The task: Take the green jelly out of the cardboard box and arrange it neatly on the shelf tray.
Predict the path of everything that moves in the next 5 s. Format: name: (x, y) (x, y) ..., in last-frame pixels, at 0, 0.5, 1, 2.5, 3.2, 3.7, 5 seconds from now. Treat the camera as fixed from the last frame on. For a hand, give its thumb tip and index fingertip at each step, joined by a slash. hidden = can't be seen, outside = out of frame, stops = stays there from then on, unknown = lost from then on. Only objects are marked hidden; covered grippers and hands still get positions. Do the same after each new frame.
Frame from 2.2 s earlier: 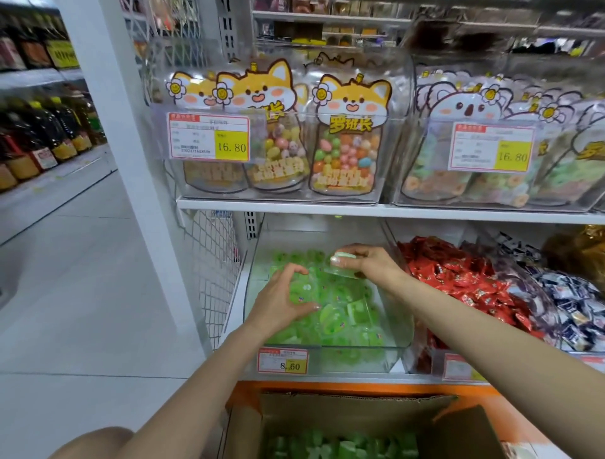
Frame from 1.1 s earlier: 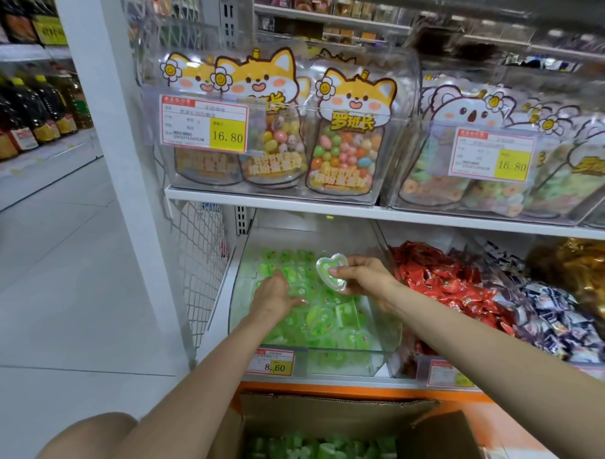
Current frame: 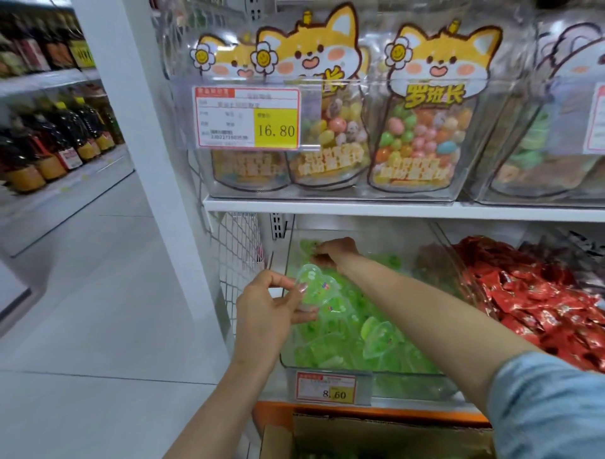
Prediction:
green heart-shaped jelly cup: (316, 287) (349, 298) (357, 256) (332, 250) stops
green heart-shaped jelly cup: hidden hidden hidden (353, 294) (400, 275) (364, 245) (358, 253)
left hand: (305, 282)/(297, 287) (333, 282)/(335, 285) (345, 335)/(334, 325) (363, 311)/(349, 270) (392, 337)/(362, 302) (383, 334)/(365, 311) (372, 307)/(363, 306)
right hand: (311, 251)/(318, 252) (351, 287)/(336, 286) (355, 260)/(357, 258) (354, 252)/(358, 254) (391, 272)/(388, 270) (362, 242)/(366, 243) (380, 262)/(378, 253)

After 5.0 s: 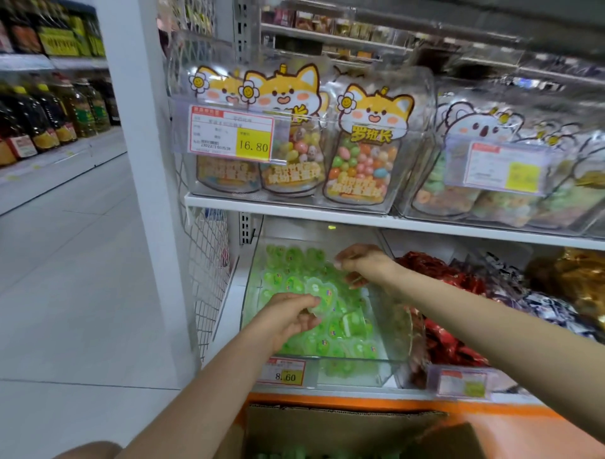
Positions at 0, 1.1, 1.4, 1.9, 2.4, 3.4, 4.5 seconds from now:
green heart-shaped jelly cup: (320, 293) (335, 262) (331, 263) (331, 263) (330, 262) hidden hidden
left hand: (324, 302)/(316, 302) (315, 277)/(322, 245) (316, 275)/(317, 243) (315, 277)/(314, 243) (316, 278)/(316, 243) (364, 325)/(346, 298) (327, 291)/(319, 276)
right hand: (334, 266)/(333, 259) (330, 263)/(336, 263) (338, 251)/(333, 259) (326, 263)/(330, 264) (325, 257)/(329, 260) (371, 299)/(359, 272) (350, 270)/(349, 241)

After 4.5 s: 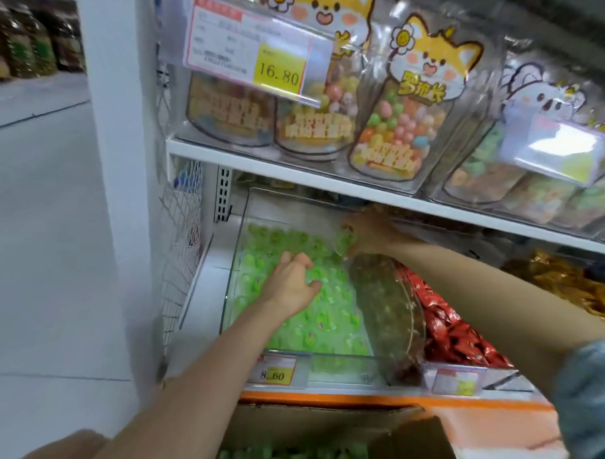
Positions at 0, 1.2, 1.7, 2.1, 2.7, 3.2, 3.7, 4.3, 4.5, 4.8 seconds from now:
green heart-shaped jelly cup: (345, 239) (338, 253) (339, 253) (341, 251) (341, 251) hidden hidden hidden hidden hidden
handful of green jelly cups: hidden hidden hidden hidden hidden hidden outside outside outside (399, 443)
left hand: (318, 279)/(309, 263) (317, 280)/(310, 269) (317, 285)/(311, 275) (333, 336)/(340, 326) outside outside outside outside outside (379, 452)/(385, 401)
right hand: (339, 259)/(339, 228) (335, 263)/(334, 255) (333, 271)/(332, 243) (390, 411)/(366, 383) outside outside outside outside outside outside/(405, 456)

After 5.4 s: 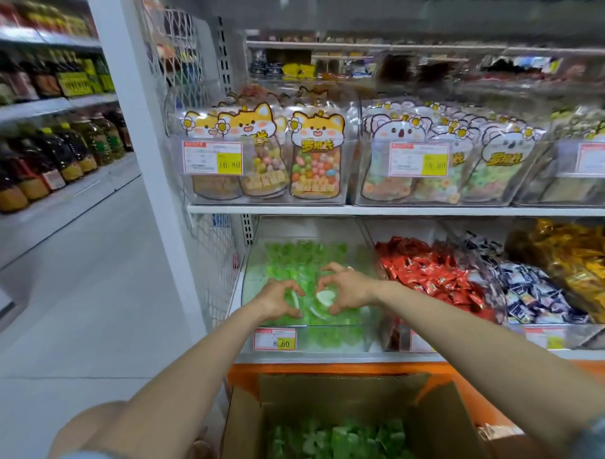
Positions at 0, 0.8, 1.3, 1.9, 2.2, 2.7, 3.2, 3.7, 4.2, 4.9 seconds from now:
green heart-shaped jelly cup: hidden hidden hidden hidden (315, 276) (317, 274) (312, 274) (306, 278) (284, 277) (266, 255)
left hand: (304, 319)/(304, 295) (299, 301)/(295, 281) (306, 298)/(297, 275) (300, 299)/(288, 275) (298, 301)/(290, 274) (307, 296)/(283, 272) (297, 299)/(288, 271) (297, 275)/(291, 256) (251, 286)/(248, 265) (248, 274)/(248, 260)
right hand: (327, 310)/(314, 289) (331, 294)/(333, 285) (320, 290)/(321, 266) (307, 298)/(310, 285) (329, 295)/(319, 275) (312, 290)/(324, 269) (316, 293)/(314, 266) (307, 299)/(311, 271) (283, 301)/(284, 272) (266, 271)/(272, 250)

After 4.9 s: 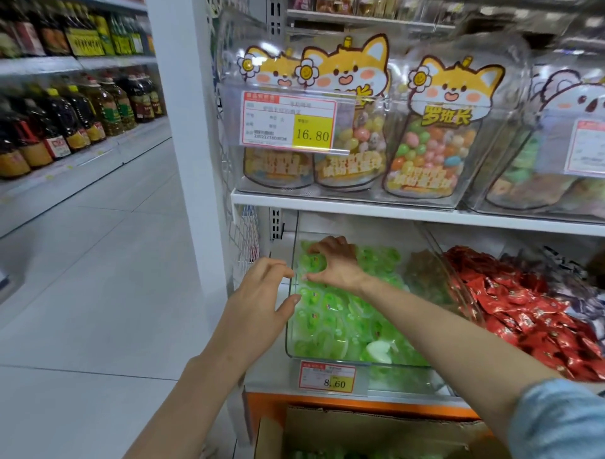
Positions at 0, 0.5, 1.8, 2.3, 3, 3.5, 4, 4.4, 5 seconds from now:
green heart-shaped jelly cup: hidden hidden (356, 296) (357, 293) (338, 264) (349, 260) hidden hidden hidden
green heart-shaped jelly cup: hidden hidden (346, 314) (343, 317) (340, 311) (338, 303) (365, 295) (361, 283) (365, 282)
left hand: (298, 289)/(296, 269) (334, 290)/(334, 272) (366, 307)/(350, 310) (356, 340)/(350, 302) (366, 327)/(343, 285) (362, 316)/(329, 284) (374, 322)/(371, 277) (357, 290)/(356, 280) (358, 276)/(352, 272)
right hand: (303, 276)/(309, 250) (363, 305)/(350, 269) (351, 320)/(342, 275) (350, 312)/(347, 278) (326, 278)/(331, 246) (349, 272)/(340, 245) (383, 299)/(368, 276) (374, 292)/(380, 287) (361, 302)/(358, 258)

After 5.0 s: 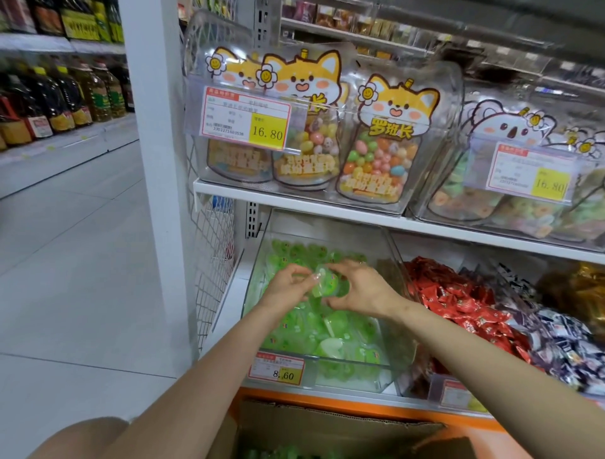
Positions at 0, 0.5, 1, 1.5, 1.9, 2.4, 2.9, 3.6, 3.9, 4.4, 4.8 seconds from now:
green heart-shaped jelly cup: (326, 282) (322, 273) (325, 269) (326, 270) (324, 270) (327, 270) hidden hidden hidden hidden hidden
green heart-shaped jelly cup: hidden hidden hidden hidden hidden hidden (334, 321) (356, 295) (356, 299) stops
left hand: (319, 276)/(315, 272) (305, 287)/(304, 254) (303, 272)/(300, 253) (289, 272)/(300, 256) (290, 270)/(298, 261) (305, 279)/(307, 260) (345, 334)/(328, 312) (347, 312)/(353, 291) (356, 321)/(355, 293) (345, 320)/(345, 290) (352, 292)/(359, 297)
right hand: (320, 300)/(323, 259) (318, 287)/(322, 259) (318, 282)/(322, 258) (318, 281)/(324, 255) (316, 280)/(323, 259) (322, 283)/(324, 250) (366, 305)/(361, 277) (366, 328)/(357, 277) (356, 313)/(357, 277) (347, 318)/(354, 272) (353, 325)/(352, 267)

